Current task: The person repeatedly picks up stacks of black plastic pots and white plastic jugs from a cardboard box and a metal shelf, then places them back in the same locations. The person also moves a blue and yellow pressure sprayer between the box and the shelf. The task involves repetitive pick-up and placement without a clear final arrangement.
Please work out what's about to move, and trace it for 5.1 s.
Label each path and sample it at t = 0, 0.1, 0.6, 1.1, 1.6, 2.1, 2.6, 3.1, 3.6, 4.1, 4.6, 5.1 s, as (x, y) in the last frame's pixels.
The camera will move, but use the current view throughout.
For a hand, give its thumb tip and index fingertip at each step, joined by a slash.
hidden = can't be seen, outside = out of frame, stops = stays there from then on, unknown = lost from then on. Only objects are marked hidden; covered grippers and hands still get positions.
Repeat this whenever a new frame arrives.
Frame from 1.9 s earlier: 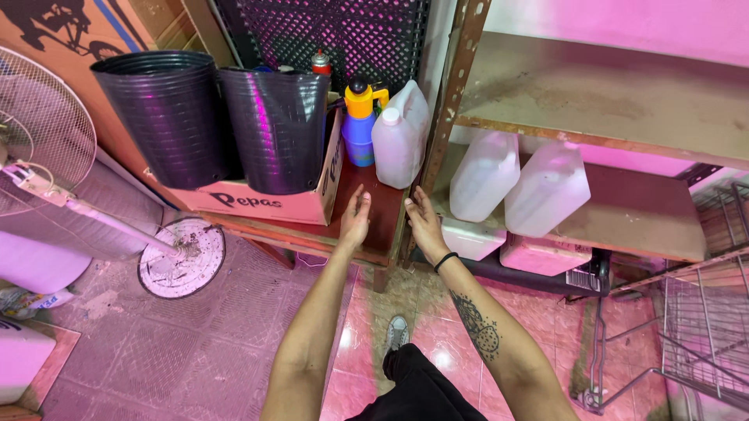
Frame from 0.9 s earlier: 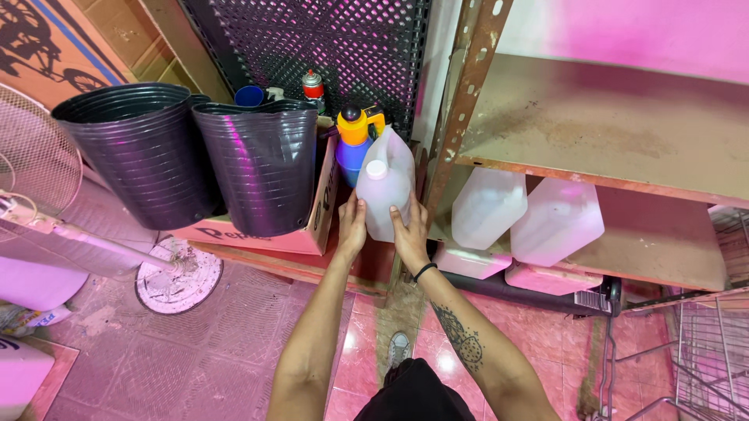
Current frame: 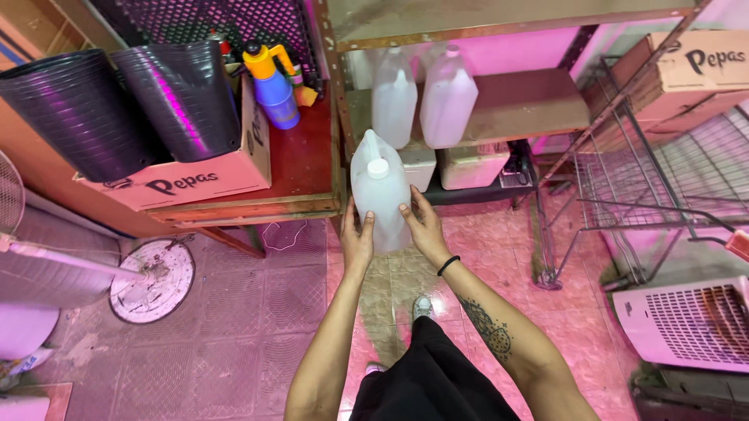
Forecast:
white plastic jug with cap and label: (380, 193) (401, 196) (502, 175) (526, 119) (510, 92) (523, 91) stops
left hand: (371, 212)/(352, 195) (390, 213)/(372, 195) (486, 191)/(469, 172) (514, 137)/(495, 124) (498, 106)/(480, 97) (492, 117)/(473, 110) (405, 182)/(394, 168) (325, 203)/(313, 191) (295, 163)/(280, 154) (275, 113)/(259, 111) (273, 106)/(257, 107) (282, 114)/(261, 107)
right hand: (402, 205)/(412, 182) (420, 208)/(430, 187) (518, 193)/(532, 175) (542, 138)/(552, 122) (524, 102)/(533, 89) (508, 122)/(516, 113) (446, 169)/(445, 155) (368, 193)/(366, 180) (324, 149)/(324, 141) (290, 101)/(297, 96) (279, 90)/(288, 83) (286, 100)/(295, 85)

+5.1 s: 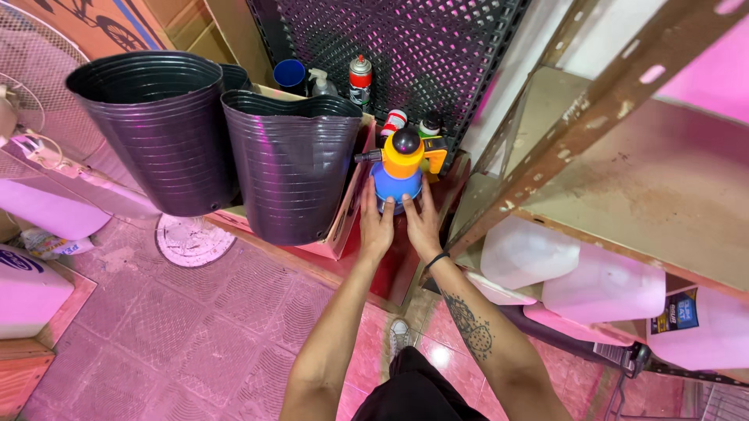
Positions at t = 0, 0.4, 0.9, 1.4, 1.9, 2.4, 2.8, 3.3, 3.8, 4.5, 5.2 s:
blue and yellow pressure sprayer: (399, 173) (402, 258) (480, 377) outside outside outside outside outside stops
left hand: (392, 197)/(372, 175) (389, 281)/(372, 250) (453, 396)/(442, 355) outside/(631, 414) outside (745, 375)/(734, 339) outside outside (603, 420)/(589, 375) (315, 400)/(287, 356) (251, 209)/(221, 187)
right hand: (405, 192)/(424, 172) (410, 285)/(434, 253) (485, 420)/(515, 388) outside outside outside outside outside outside/(664, 399) (411, 365)/(417, 320) (333, 212)/(353, 180)

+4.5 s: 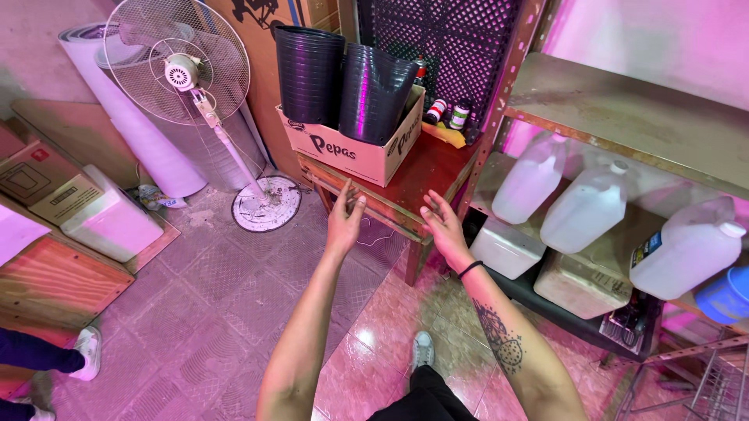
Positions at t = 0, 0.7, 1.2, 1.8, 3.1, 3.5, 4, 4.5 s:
dented stack of black plastic pots: (374, 95) (374, 95) (364, 104) (365, 92) (587, 77) (580, 56) (561, 79) (561, 79)
left hand: (362, 200)/(349, 179) (338, 118)/(321, 107) (341, 108)/(327, 98) (346, 124)/(319, 96) (557, 116)/(531, 70) (552, 90)/(525, 52) (538, 120)/(515, 79) (424, 194)/(401, 160)
right hand: (422, 209)/(430, 190) (385, 129)/(400, 119) (372, 122)/(392, 114) (385, 125)/(410, 96) (592, 123)/(640, 98) (585, 98)/(625, 76) (577, 129)/(614, 105) (478, 196)/(497, 170)

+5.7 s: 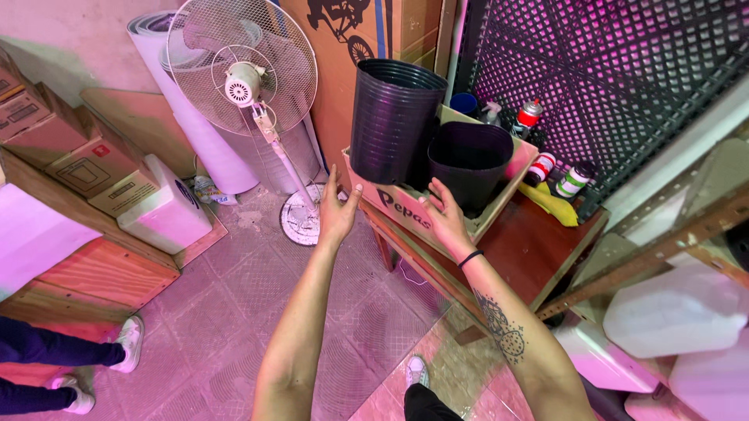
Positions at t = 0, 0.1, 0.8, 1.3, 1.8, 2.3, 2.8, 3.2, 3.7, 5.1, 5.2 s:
round stack of black plastic pots: (393, 120) (393, 120) (390, 118) (414, 159) (608, 311) outside outside outside outside stops
left hand: (360, 185)/(333, 162) (366, 169)/(340, 149) (367, 149)/(344, 127) (380, 205)/(359, 175) (553, 390)/(514, 308) outside outside outside outside (453, 339)/(422, 288) (448, 313)/(419, 268)
right hand: (419, 199)/(432, 177) (417, 187)/(430, 167) (399, 166)/(422, 146) (444, 216)/(467, 182) (626, 406)/(695, 360) outside outside outside outside (523, 325)/(545, 288) (512, 296)/(533, 262)

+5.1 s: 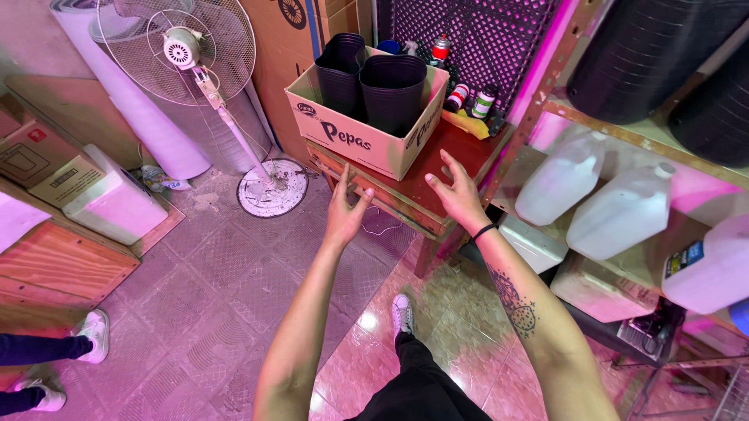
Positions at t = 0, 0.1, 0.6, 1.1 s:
left hand: (373, 192)/(347, 163) (369, 178)/(345, 151) (369, 118)/(349, 101) (368, 110)/(350, 95)
right hand: (427, 177)/(442, 150) (420, 162)/(434, 137) (400, 115)/(405, 89) (396, 105)/(395, 101)

